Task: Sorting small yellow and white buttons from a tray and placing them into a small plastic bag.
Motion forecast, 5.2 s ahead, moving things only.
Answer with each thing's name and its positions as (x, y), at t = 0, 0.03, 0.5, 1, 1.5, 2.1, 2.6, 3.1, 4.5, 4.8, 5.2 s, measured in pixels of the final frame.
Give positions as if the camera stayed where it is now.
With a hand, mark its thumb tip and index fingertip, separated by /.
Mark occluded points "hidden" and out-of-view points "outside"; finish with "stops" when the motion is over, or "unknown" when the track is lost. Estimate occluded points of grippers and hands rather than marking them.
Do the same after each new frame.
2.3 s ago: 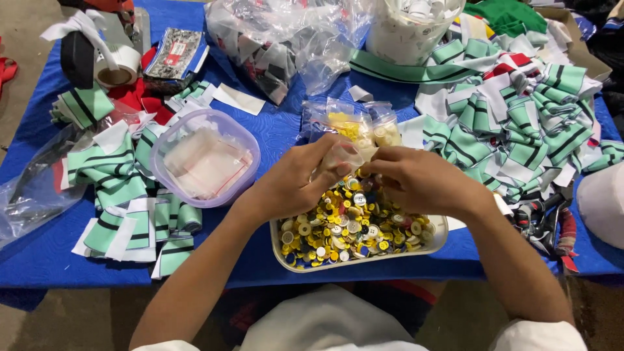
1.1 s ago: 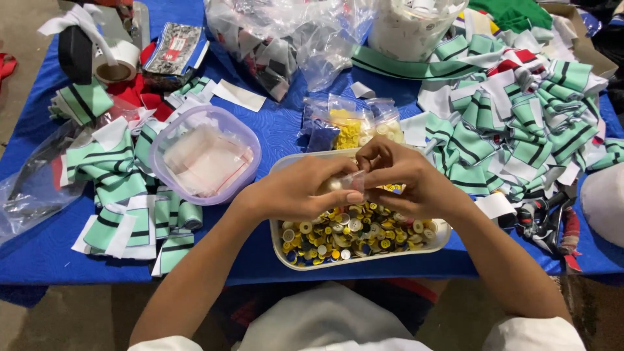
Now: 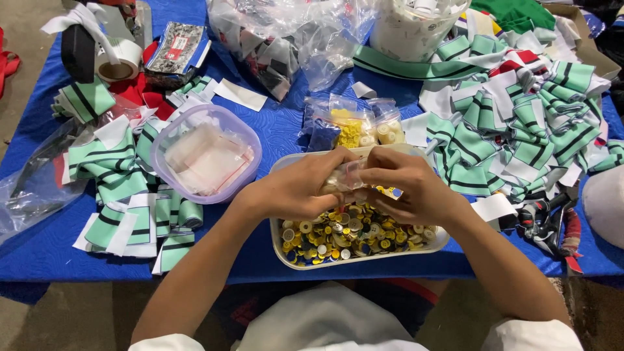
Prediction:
right hand: (359, 187)/(342, 178) (360, 188)/(343, 180) (363, 186)/(352, 186) (366, 188)/(356, 183) (354, 195)/(342, 180) (353, 197)/(345, 184) (358, 196)/(350, 185) (362, 197)/(348, 177) (358, 205)/(333, 182) (359, 206)/(330, 184) (359, 206)/(338, 185)

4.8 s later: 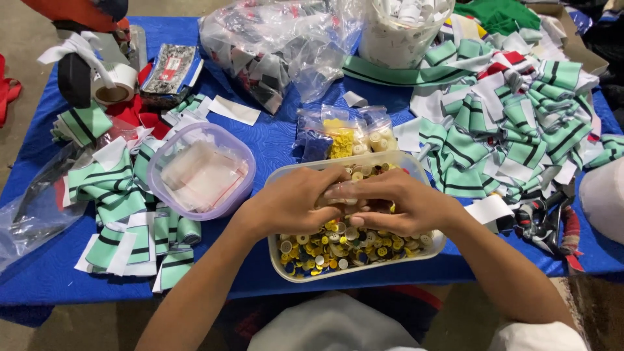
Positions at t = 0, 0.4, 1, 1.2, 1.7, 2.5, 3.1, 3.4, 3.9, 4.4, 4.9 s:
right hand: (352, 216)/(323, 196) (352, 216)/(331, 196) (351, 217)/(335, 198) (350, 220)/(340, 208) (355, 225)/(331, 202) (352, 220)/(342, 208) (352, 223)/(337, 204) (355, 217)/(335, 191) (350, 223)/(340, 208) (360, 213)/(339, 192) (352, 225)/(337, 208)

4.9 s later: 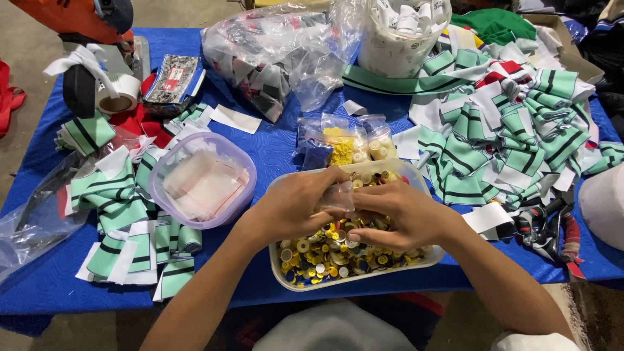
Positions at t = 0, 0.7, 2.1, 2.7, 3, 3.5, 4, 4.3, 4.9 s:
left hand: (345, 219)/(344, 186) (350, 227)/(353, 194) (349, 228)/(358, 189) (351, 222)/(367, 175) (353, 229)/(366, 179) (355, 234)/(369, 185) (355, 232)/(363, 191) stops
right hand: (352, 233)/(337, 216) (364, 200)/(339, 199) (356, 205)/(352, 207) (355, 202)/(357, 207) (359, 208)/(349, 209) (359, 213)/(354, 213) (362, 202)/(357, 207) (365, 204)/(359, 202) (357, 206)/(356, 207)

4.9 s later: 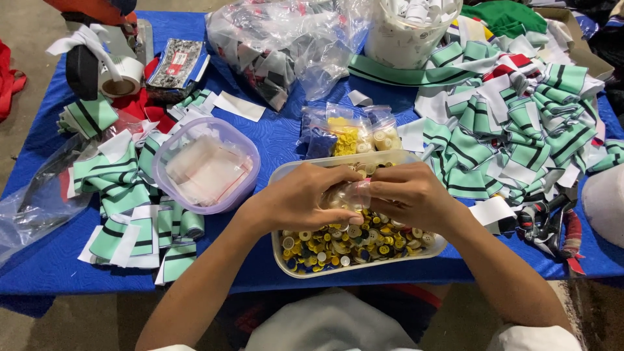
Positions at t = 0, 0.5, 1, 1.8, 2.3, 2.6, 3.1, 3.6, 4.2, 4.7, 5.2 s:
small clear zip bag of cream buttons: (346, 196) (345, 198) (341, 187) (350, 179) (346, 179) (347, 169) (336, 159) (334, 163) (333, 167) (345, 179) (346, 182)
left hand: (360, 220)/(367, 184) (358, 224)/(366, 187) (348, 202)/(359, 175) (354, 204)/(357, 164) (353, 201)/(355, 178) (351, 189)/(351, 172) (349, 170)/(344, 152) (350, 171)/(344, 159) (347, 180)/(344, 160) (351, 198)/(351, 166) (349, 201)/(352, 170)
right hand: (360, 195)/(360, 196) (360, 191)/(359, 197) (356, 216)/(349, 209) (380, 176)/(364, 170) (369, 183)/(363, 178) (373, 169)/(372, 163) (354, 189)/(338, 181) (358, 193)/(354, 189) (365, 185)/(359, 183) (367, 176)/(369, 167) (372, 183)/(362, 180)

